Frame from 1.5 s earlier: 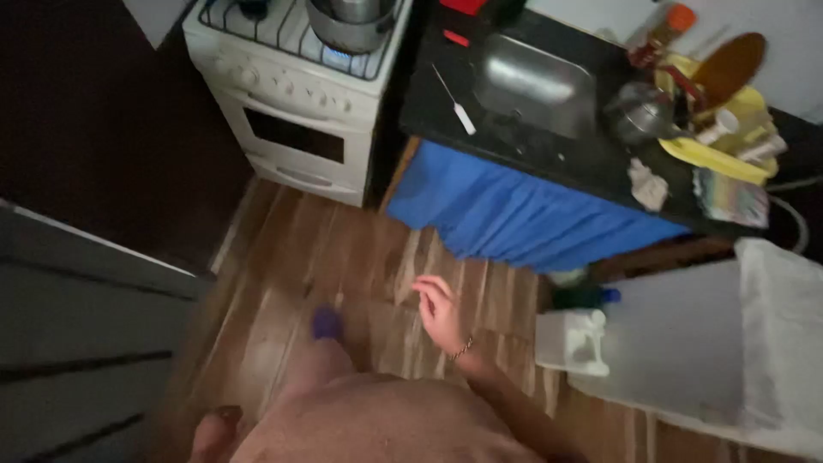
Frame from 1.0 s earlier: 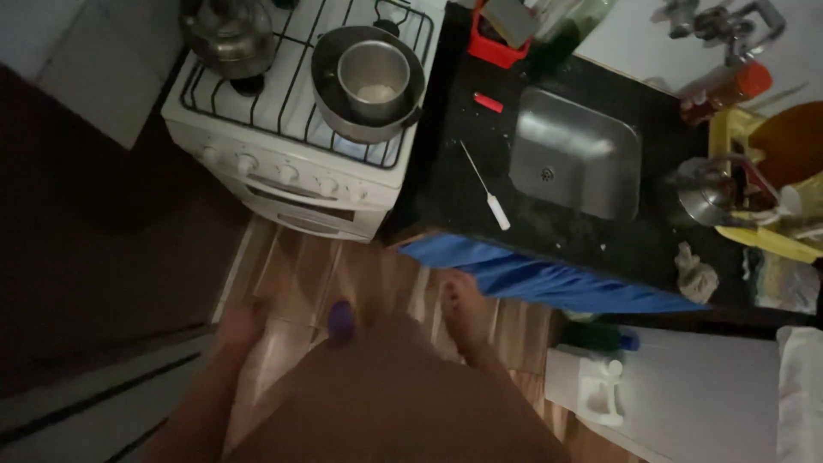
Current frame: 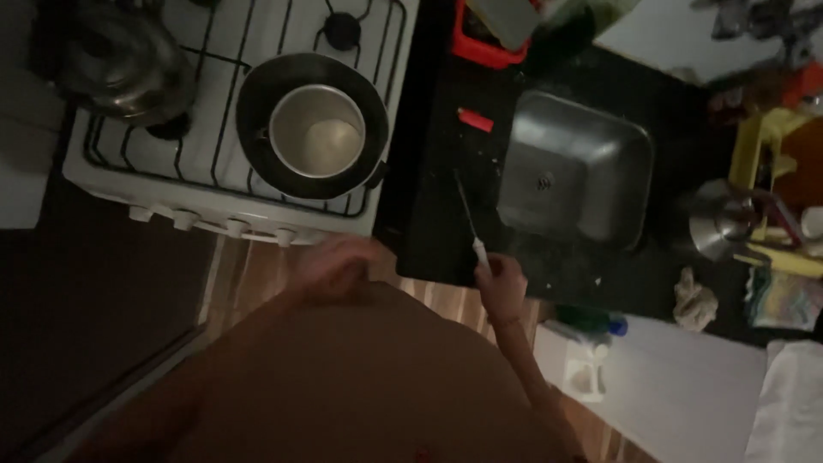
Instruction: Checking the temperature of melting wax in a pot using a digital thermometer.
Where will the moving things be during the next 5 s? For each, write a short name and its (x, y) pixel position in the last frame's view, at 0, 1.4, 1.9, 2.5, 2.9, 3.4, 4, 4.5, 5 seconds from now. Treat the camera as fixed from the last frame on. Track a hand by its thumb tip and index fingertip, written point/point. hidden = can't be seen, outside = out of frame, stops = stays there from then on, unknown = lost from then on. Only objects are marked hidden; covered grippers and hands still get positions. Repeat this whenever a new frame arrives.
white digital probe thermometer: (480, 250) (454, 244) (453, 243) (453, 243) (455, 242) (456, 248) (457, 248) (457, 251) (482, 247)
left hand: (357, 275)/(372, 257) (439, 241)/(452, 234) (438, 240)/(450, 234) (437, 244)/(452, 237) (438, 245)/(450, 238) (437, 247)/(451, 239) (436, 245)/(451, 238) (436, 248)/(450, 239) (422, 251)/(433, 240)
right hand: (480, 262)/(487, 256) (440, 265)/(457, 244) (436, 264)/(456, 245) (438, 263)/(452, 247) (440, 261)/(452, 249) (442, 264)/(470, 255) (441, 265)/(482, 249) (442, 265)/(483, 250) (496, 267)/(504, 267)

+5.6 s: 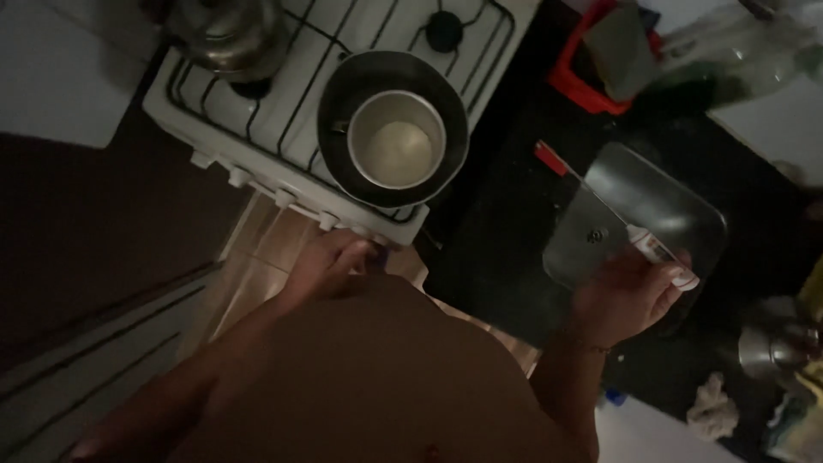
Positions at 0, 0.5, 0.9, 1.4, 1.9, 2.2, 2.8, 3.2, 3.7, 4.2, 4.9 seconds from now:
white digital probe thermometer: (647, 244) (626, 220) (500, 180) (482, 165) (466, 161) (451, 161) (437, 171) (444, 155) (451, 155) (442, 169) (435, 165)
small metal pot of wax: (396, 139) (396, 139) (396, 139) (418, 126) (418, 137) (421, 137) (419, 127) (421, 128) stops
left hand: (363, 247)/(371, 253) (304, 164)/(302, 145) (347, 126)/(349, 95) (348, 138)/(347, 120) (354, 166)/(349, 152) (361, 165)/(353, 154) (362, 165)/(356, 152) stops
right hand: (679, 282)/(678, 257) (653, 248)/(652, 223) (511, 186)/(528, 177) (482, 169)/(502, 160) (462, 165)/(481, 155) (450, 168)/(467, 158) (437, 177)/(453, 166) (444, 159)/(461, 152) (448, 161)/(467, 150) (440, 175)/(458, 163) (433, 173)/(448, 162)

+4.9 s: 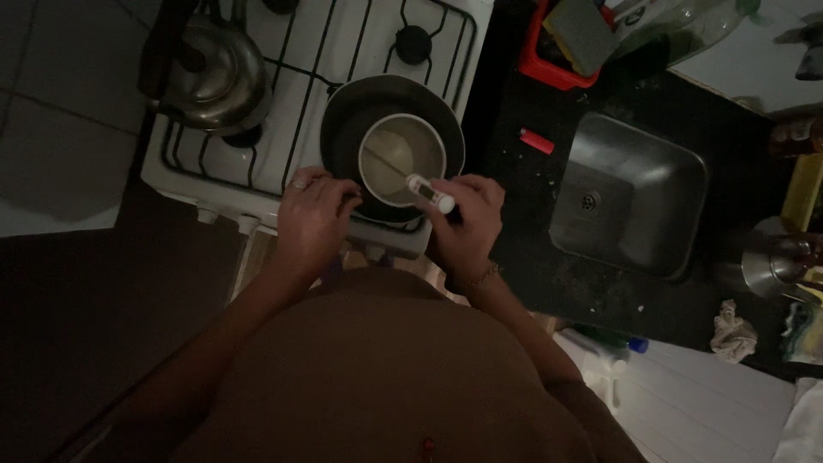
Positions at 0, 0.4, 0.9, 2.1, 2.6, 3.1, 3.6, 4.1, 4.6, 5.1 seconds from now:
white digital probe thermometer: (423, 189) (445, 179) (448, 178) (441, 180) (441, 177) (440, 170) (441, 170) (443, 178) (448, 171) (438, 164)
right hand: (422, 197)/(436, 185) (441, 188)/(460, 175) (440, 188)/(460, 176) (435, 184)/(449, 173) (433, 181)/(447, 170) (435, 177)/(451, 166) (434, 176)/(453, 167) (437, 184)/(454, 175) (444, 178)/(461, 166) (438, 173)/(452, 161)

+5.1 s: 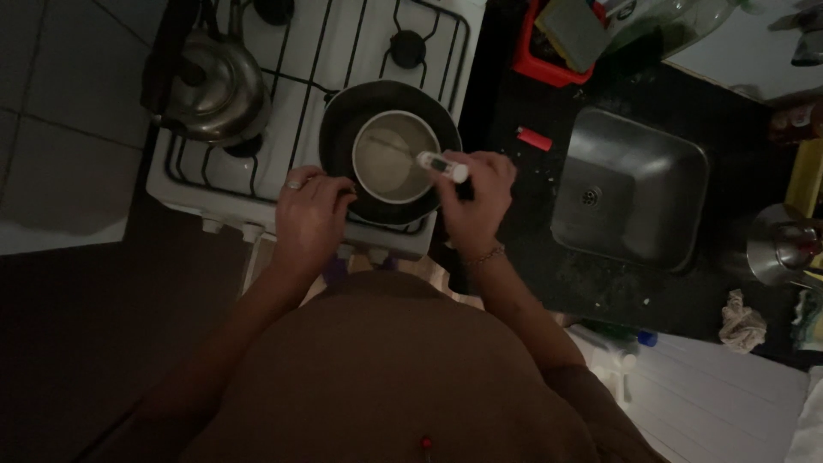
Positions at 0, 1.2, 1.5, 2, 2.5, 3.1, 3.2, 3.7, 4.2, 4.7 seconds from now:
white digital probe thermometer: (433, 163) (447, 186) (457, 173) (446, 162) (454, 168) (444, 163) (433, 172) (424, 175) (425, 189) (434, 188)
right hand: (434, 172)/(448, 159) (449, 188)/(466, 173) (456, 178)/(471, 165) (442, 168)/(453, 152) (447, 178)/(461, 161) (439, 173)/(454, 159) (432, 180)/(443, 167) (421, 183)/(432, 170) (422, 197)/(437, 180) (436, 190)/(452, 176)

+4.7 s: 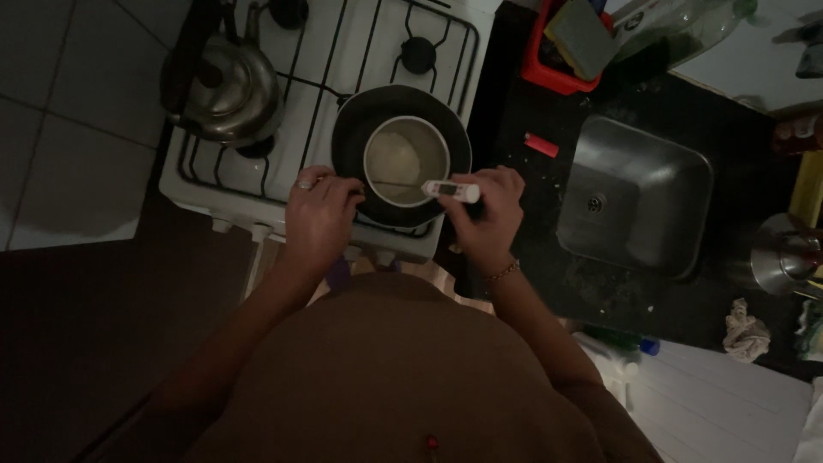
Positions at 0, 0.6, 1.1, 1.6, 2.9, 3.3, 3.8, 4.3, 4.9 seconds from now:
white digital probe thermometer: (441, 189) (445, 189) (452, 187) (455, 170) (452, 192) (463, 179) (464, 177) (464, 185) (457, 199)
small metal pot of wax: (406, 161) (406, 161) (407, 162) (410, 165) (428, 162) (436, 165) (431, 165) (428, 163) (425, 160)
left hand: (358, 196)/(356, 187) (358, 196)/(356, 185) (358, 197)/(356, 186) (361, 200)/(359, 191) (381, 195)/(379, 186) (387, 195)/(386, 188) (381, 195)/(381, 187) stops
right hand: (443, 191)/(459, 178) (442, 192)/(458, 180) (451, 188)/(467, 175) (452, 174)/(464, 163) (448, 198)/(460, 186) (460, 188)/(472, 176) (460, 187)/(475, 176) (460, 190)/(473, 180) (453, 207)/(465, 194)

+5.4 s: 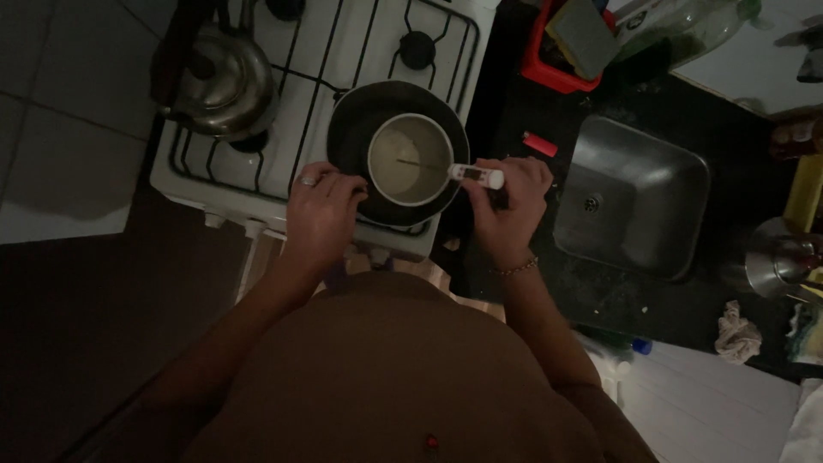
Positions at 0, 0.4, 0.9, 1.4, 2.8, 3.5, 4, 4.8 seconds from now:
white digital probe thermometer: (467, 174) (468, 175) (429, 163) (460, 181) (440, 187) (465, 171) (449, 169) (462, 167)
right hand: (465, 179)/(478, 170) (465, 179)/(478, 166) (432, 173)/(434, 157) (459, 186)/(467, 172) (439, 194)/(452, 179) (458, 175)/(472, 165) (445, 175)/(456, 164) (456, 171)/(471, 162)

